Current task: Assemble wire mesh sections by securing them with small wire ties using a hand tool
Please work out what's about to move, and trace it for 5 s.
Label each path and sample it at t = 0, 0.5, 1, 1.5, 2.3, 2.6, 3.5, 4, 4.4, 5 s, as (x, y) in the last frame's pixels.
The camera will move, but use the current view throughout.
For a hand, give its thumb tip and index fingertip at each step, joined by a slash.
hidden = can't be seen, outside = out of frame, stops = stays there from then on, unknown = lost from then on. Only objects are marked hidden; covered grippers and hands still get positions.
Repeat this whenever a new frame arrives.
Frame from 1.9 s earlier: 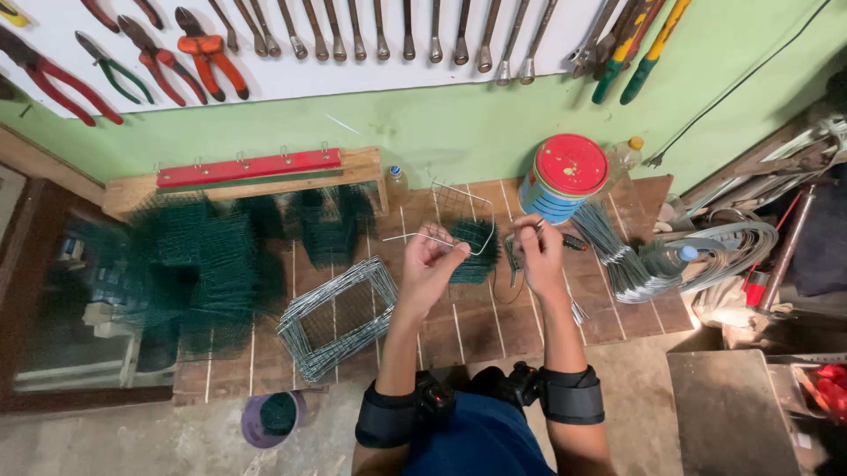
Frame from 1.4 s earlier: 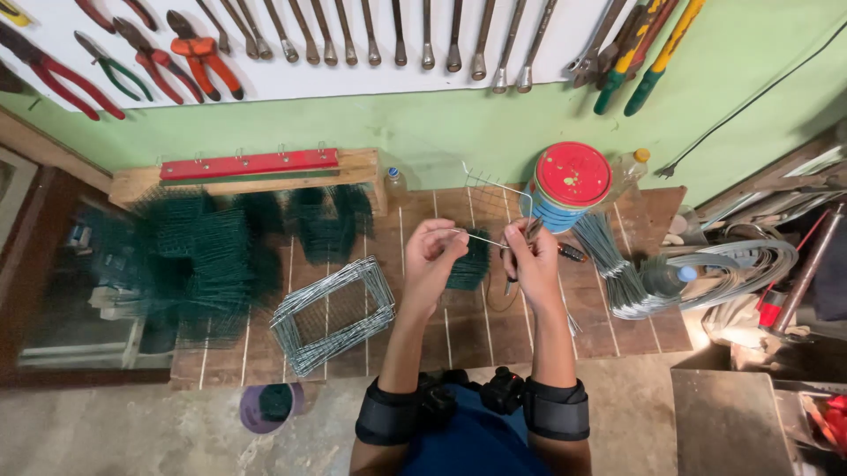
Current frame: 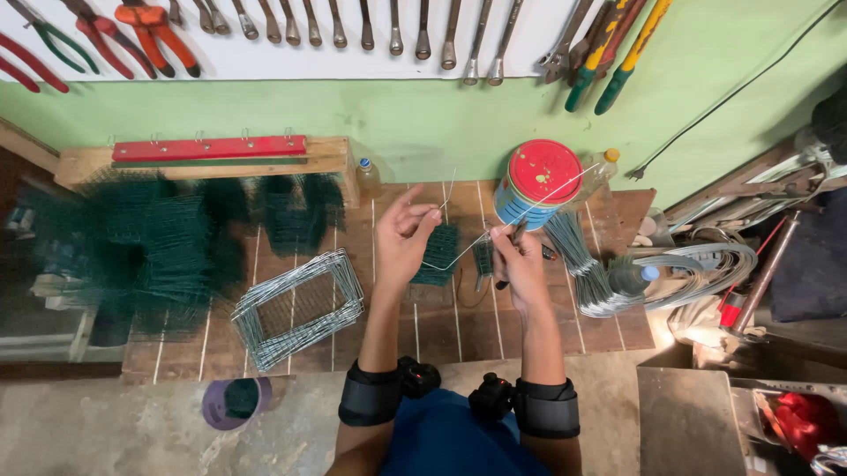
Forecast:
wire mesh panel with bent wire frame: (447, 235) (494, 201) (493, 186) (478, 189) (461, 181) (460, 181) (471, 204) (454, 194) (435, 189) (438, 194)
small red-handled pliers: (511, 246) (550, 250) (552, 248) (541, 244) (527, 231) (524, 231) (530, 230) (512, 234) (477, 233) (472, 239)
left hand: (435, 215)/(421, 187) (510, 247)/(453, 185) (508, 223)/(512, 202) (501, 224)/(501, 204) (486, 214)/(482, 194) (486, 213)/(482, 195) (491, 226)/(491, 208) (481, 222)/(479, 204) (465, 214)/(460, 194) (467, 217)/(462, 198)
right hand: (497, 232)/(493, 239) (550, 227)/(543, 241) (536, 230)/(531, 235) (524, 230)/(516, 235) (500, 221)/(503, 216) (499, 216)/(502, 213) (510, 220)/(510, 232) (500, 223)/(497, 224) (481, 231)/(471, 236) (480, 225)/(465, 235)

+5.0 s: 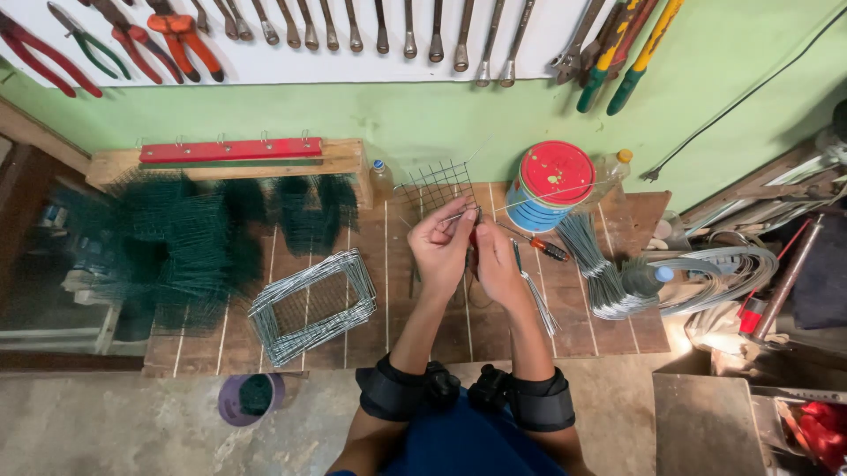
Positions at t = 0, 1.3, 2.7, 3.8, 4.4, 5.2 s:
wire mesh panel with bent wire frame: (441, 193) (442, 195) (441, 195) (443, 199) (443, 202) (450, 209)
small red-handled pliers: (474, 238) (480, 237) (491, 224) (493, 227) (493, 236) (487, 234)
left hand: (469, 216)/(464, 197) (473, 219)/(469, 203) (466, 228)/(463, 203) (471, 234)/(471, 212) (476, 233)/(473, 213) (475, 228)/(475, 216)
right hand: (482, 224)/(468, 233) (489, 230)/(480, 254) (479, 233)/(481, 210) (481, 233)/(485, 215) (487, 233)/(484, 226) (487, 236)/(489, 250)

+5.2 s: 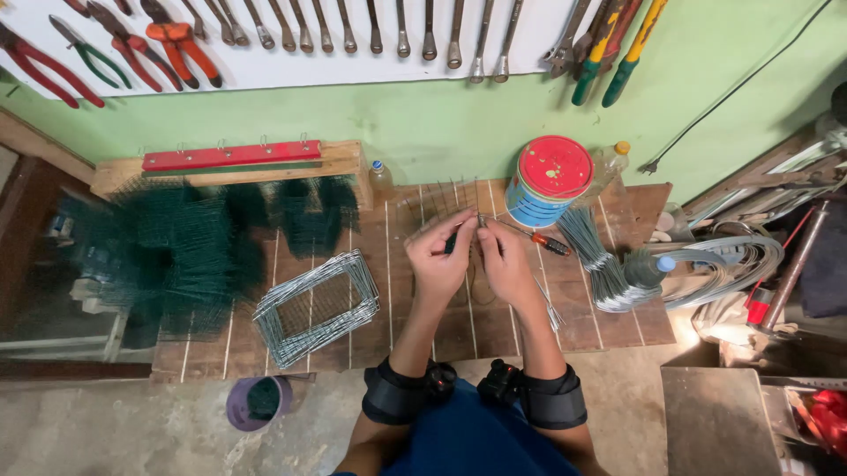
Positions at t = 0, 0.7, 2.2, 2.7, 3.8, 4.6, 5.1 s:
wire mesh panel with bent wire frame: (443, 204) (443, 191) (444, 188) (431, 186) (441, 178) (444, 184) (448, 186)
small red-handled pliers: (482, 227) (501, 209) (499, 222) (507, 238) (496, 213) (497, 221) (500, 223)
left hand: (469, 221)/(468, 209) (467, 217)/(465, 197) (476, 219)/(475, 201) (464, 215)/(459, 193) (452, 217)/(440, 178) (453, 218)/(440, 187) (457, 215)/(449, 195)
right hand: (482, 230)/(484, 243) (486, 228)/(493, 203) (488, 223)/(502, 221) (486, 234)/(492, 220) (488, 194)/(483, 205) (488, 207)/(479, 206) (492, 210)/(481, 208)

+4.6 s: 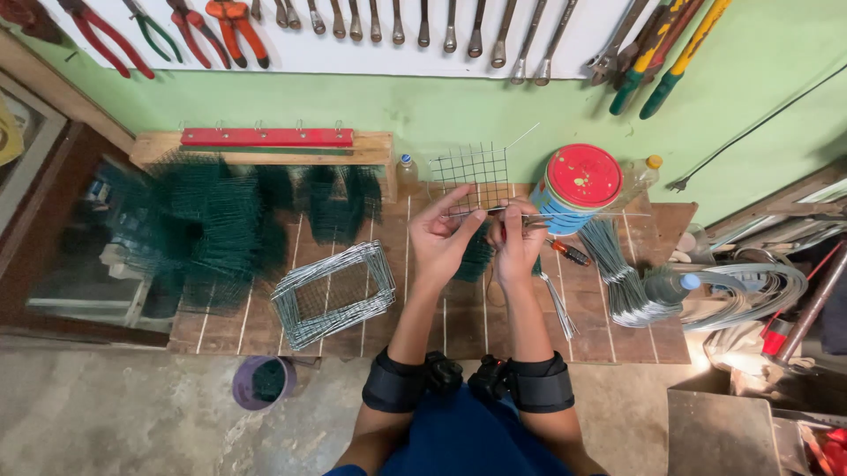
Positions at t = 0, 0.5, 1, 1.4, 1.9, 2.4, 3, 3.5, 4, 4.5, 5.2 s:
wire mesh panel with bent wire frame: (472, 181) (476, 183) (477, 183) (450, 178) (454, 183) (465, 180) (472, 186) (473, 190) (477, 196) (477, 197) (469, 200)
small red-handled pliers: (521, 222) (524, 225) (526, 225) (490, 217) (478, 221) (482, 223) (483, 232) (483, 236) (485, 242) (486, 243) (479, 237)
left hand: (479, 215)/(469, 184) (483, 213)/(476, 193) (481, 220)/(482, 182) (460, 210)/(451, 180) (464, 213)/(458, 185) (473, 211)/(470, 183) (479, 215)/(477, 188) (481, 219)/(479, 196) (479, 219)/(481, 201) (481, 218)/(483, 200) (471, 216)/(475, 200)
right hand: (513, 208)/(505, 206) (517, 211)/(506, 209) (521, 208)/(510, 208) (494, 217)/(478, 206) (480, 219)/(477, 227) (487, 217)/(484, 231) (490, 221)/(486, 243) (491, 224)/(484, 250) (495, 225)/(486, 252) (494, 226)/(487, 253) (486, 226)/(482, 257)

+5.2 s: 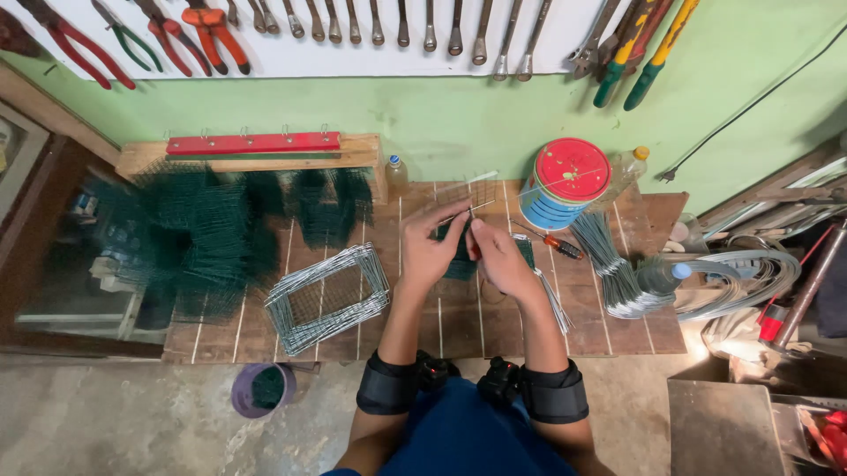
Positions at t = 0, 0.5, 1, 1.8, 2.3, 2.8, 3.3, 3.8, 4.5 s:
wire mesh panel with bent wire frame: (459, 198) (451, 183) (458, 186) (450, 185) (452, 197) (453, 209) (436, 187) (448, 206) (463, 227)
small red-handled pliers: (471, 235) (490, 228) (484, 225) (479, 224) (474, 226) (475, 231) (480, 230) (483, 237) (490, 255)
left hand: (462, 214)/(465, 199) (459, 222)/(455, 185) (457, 223)/(458, 188) (454, 219)/(450, 186) (451, 217)/(451, 197) (442, 223)/(453, 210) (446, 226)/(437, 190) (448, 234)/(447, 200) (453, 251)/(459, 217)
right hand: (478, 224)/(475, 255) (474, 228)/(484, 216) (463, 228)/(471, 213) (464, 223)/(469, 218) (463, 224)/(468, 225) (461, 227)/(468, 233) (462, 232)/(470, 221) (464, 246)/(473, 224) (469, 264)/(480, 245)

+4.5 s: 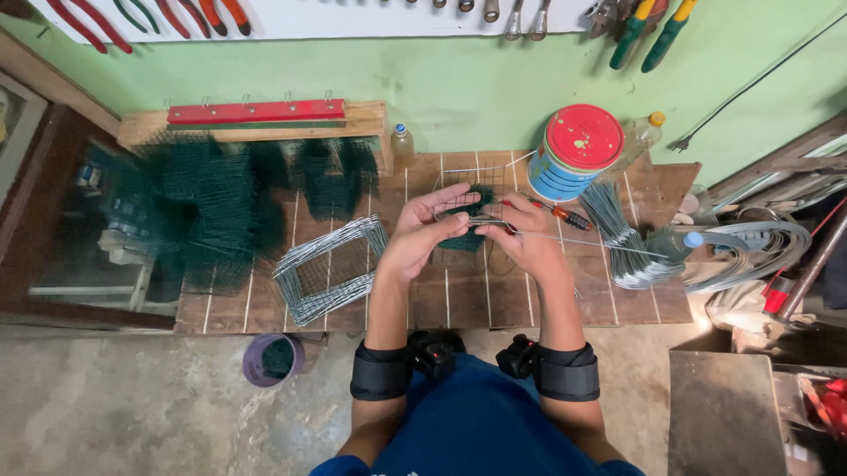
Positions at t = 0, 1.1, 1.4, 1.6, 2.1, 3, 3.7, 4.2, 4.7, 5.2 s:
wire mesh panel with bent wire frame: (472, 196) (445, 186) (443, 173) (456, 176) (475, 190) (467, 160) (491, 157) (492, 157) (489, 165) (499, 166)
small red-handled pliers: (500, 223) (486, 226) (500, 224) (509, 216) (533, 195) (514, 190) (538, 180) (540, 182) (541, 191) (550, 188)
left hand: (463, 220)/(468, 186) (454, 212)/(444, 176) (455, 204)/(437, 166) (466, 208)/(453, 169) (454, 180)/(443, 151) (460, 182)/(439, 180) (472, 194)/(469, 158) (476, 196)/(472, 160) (477, 190)/(470, 167) (463, 198)/(462, 175)
right hand: (479, 233)/(490, 214) (464, 234)/(476, 220) (477, 225)/(483, 211) (487, 214)/(491, 196) (519, 193)/(518, 199) (494, 189)/(489, 188) (520, 173)/(519, 183) (523, 173)/(521, 182) (521, 181)/(520, 188) (532, 178)/(529, 187)

